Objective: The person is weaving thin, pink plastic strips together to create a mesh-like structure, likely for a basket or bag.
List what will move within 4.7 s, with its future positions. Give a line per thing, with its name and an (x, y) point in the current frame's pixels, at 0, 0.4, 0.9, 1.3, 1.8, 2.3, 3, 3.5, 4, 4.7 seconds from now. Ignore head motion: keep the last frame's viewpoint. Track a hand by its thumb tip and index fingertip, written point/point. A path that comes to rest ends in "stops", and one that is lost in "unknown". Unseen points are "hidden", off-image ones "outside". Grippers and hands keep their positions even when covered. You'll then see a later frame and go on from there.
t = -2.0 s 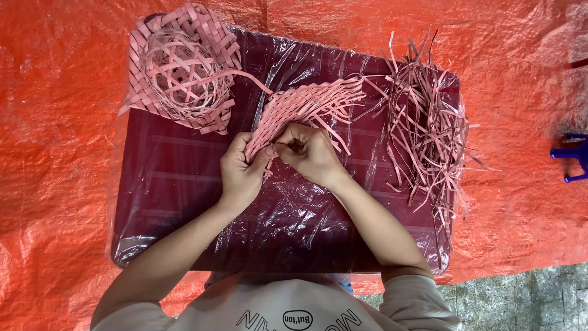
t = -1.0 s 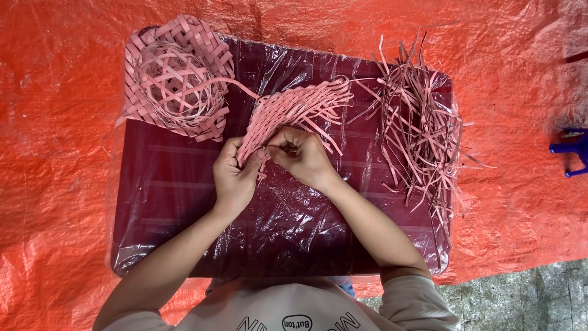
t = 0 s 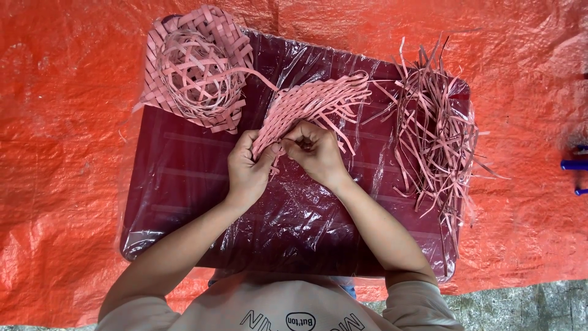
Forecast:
partly woven pink strip panel: (296, 108) (297, 108) (295, 105) (295, 106) (293, 106) (294, 104) (291, 104) (297, 106) (294, 104) (276, 95)
left hand: (277, 144)/(271, 137) (279, 145)/(274, 142) (269, 140)/(273, 140) (267, 136)/(272, 137) (267, 136)/(270, 136) (271, 136)/(275, 138) (267, 135)/(271, 137) (271, 138)/(275, 143) (265, 135)/(270, 139) (253, 127)/(255, 127)
right hand: (281, 145)/(282, 143) (285, 141)/(284, 142) (281, 139)/(284, 139) (278, 149)/(278, 142) (277, 148)/(278, 144) (283, 146)/(282, 144) (282, 144)/(278, 146) (287, 141)/(284, 145) (280, 144)/(283, 142) (302, 131)/(302, 134)

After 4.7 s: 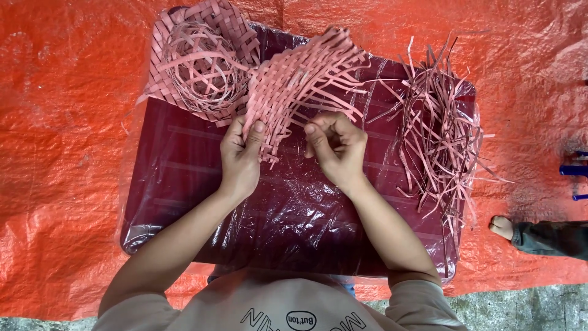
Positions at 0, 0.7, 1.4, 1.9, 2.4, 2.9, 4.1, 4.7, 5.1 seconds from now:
partly woven pink strip panel: (283, 91) (275, 99) (274, 99) (279, 102) (274, 102) (271, 101) (248, 85) (275, 124) (305, 205)
left hand: (259, 122)/(261, 123) (272, 141)/(268, 129) (288, 139)/(280, 134) (290, 146)/(283, 139) (287, 144)/(279, 139) (280, 138)/(274, 131) (270, 130)/(263, 122) (247, 130)/(247, 124) (281, 173)/(286, 170)
right hand: (309, 128)/(308, 131) (298, 137)/(299, 129) (318, 184)/(286, 157) (293, 157)/(290, 155) (307, 140)/(302, 156) (298, 139)/(304, 154) (317, 131)/(317, 131) (328, 131)/(327, 138) (315, 149)/(293, 129)

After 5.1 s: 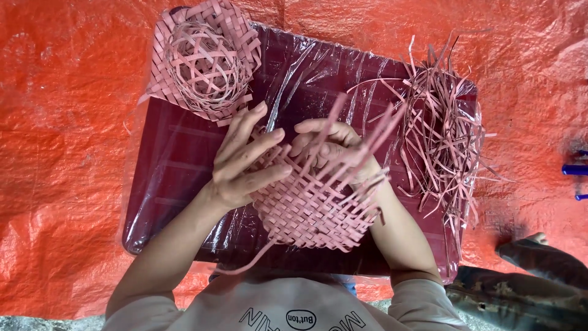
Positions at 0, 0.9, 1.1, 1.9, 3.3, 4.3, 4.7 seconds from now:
partly woven pink strip panel: (308, 202) (300, 189) (290, 198) (278, 186) (283, 175) stops
left hand: (284, 171)/(289, 167) (283, 171)/(293, 155) (281, 177)/(293, 164) (279, 178)/(294, 156) (285, 160)/(293, 139) (286, 159)/(292, 147) (289, 158)/(293, 140)
right hand: (318, 147)/(295, 127) (330, 161)/(319, 159) (344, 163)/(334, 163) (382, 174)/(351, 148) (335, 159)/(319, 157) (310, 166)/(304, 163) (307, 162)/(303, 163)

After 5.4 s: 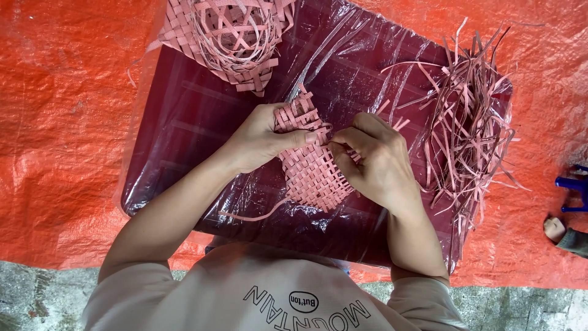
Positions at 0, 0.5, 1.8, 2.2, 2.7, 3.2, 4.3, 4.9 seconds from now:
partly woven pink strip panel: (308, 160) (305, 155) (307, 157) (305, 154) (314, 141) stops
left hand: (321, 140)/(324, 122) (317, 134)/(317, 115) (313, 135)/(313, 117) (313, 133)/(313, 117) (310, 125)/(312, 126) (309, 118)/(310, 120) (319, 123)/(305, 137) (316, 125)/(304, 138)
right hand: (337, 143)/(336, 147) (328, 139)/(330, 144) (321, 140)/(326, 145) (315, 140)/(320, 142) (337, 123)/(341, 124) (330, 123)/(331, 129) (335, 125)/(335, 131) (333, 134)/(339, 138)

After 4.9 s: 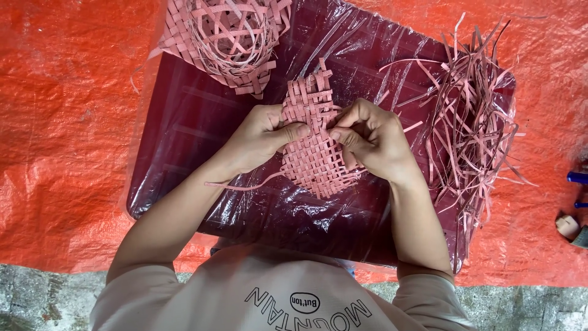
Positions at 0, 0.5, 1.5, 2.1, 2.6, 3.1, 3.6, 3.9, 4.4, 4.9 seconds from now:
partly woven pink strip panel: (313, 140) (314, 136) (310, 134) (323, 127) (324, 128) (323, 125) (324, 129) (324, 127) (325, 129) (311, 105)
left hand: (314, 124)/(302, 137) (312, 119)/(308, 130) (314, 120)/(307, 129) (312, 137)/(306, 130) (309, 134)/(307, 128) (305, 132)/(298, 126) (313, 134)/(309, 123) (311, 131)/(306, 123) (307, 132)/(304, 121) (312, 121)/(301, 109)
right hand: (332, 132)/(338, 135) (335, 122)/(337, 124) (334, 125)/(336, 130) (350, 114)/(355, 111) (348, 112)/(357, 111) (348, 113)/(358, 109) (344, 112)/(354, 108) (347, 116)/(356, 113) (356, 122)/(358, 117) (314, 124)/(324, 123)

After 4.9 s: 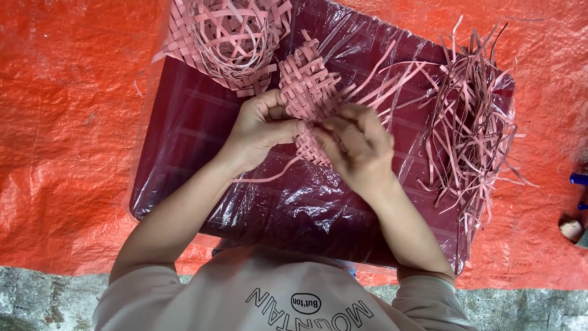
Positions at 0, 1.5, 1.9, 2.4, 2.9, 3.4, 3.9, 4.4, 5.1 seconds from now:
partly woven pink strip panel: (311, 108) (313, 100) (313, 98) (315, 100) (329, 104) (363, 101) (342, 115) (337, 126) (332, 126)
left hand: (311, 123)/(301, 112) (320, 126)/(313, 121) (313, 119)/(307, 113) (308, 116)/(313, 108) (304, 117)/(317, 114) (228, 138)/(326, 121) (320, 140)/(325, 118) (318, 134)/(323, 120) (316, 134)/(323, 109)
right hand: (314, 126)/(324, 125) (320, 124)/(322, 126) (311, 138)/(314, 138) (325, 127)/(317, 122) (323, 134)/(315, 123) (337, 127)/(342, 108) (323, 131)/(319, 121) (338, 130)/(338, 139) (334, 126)/(337, 135)

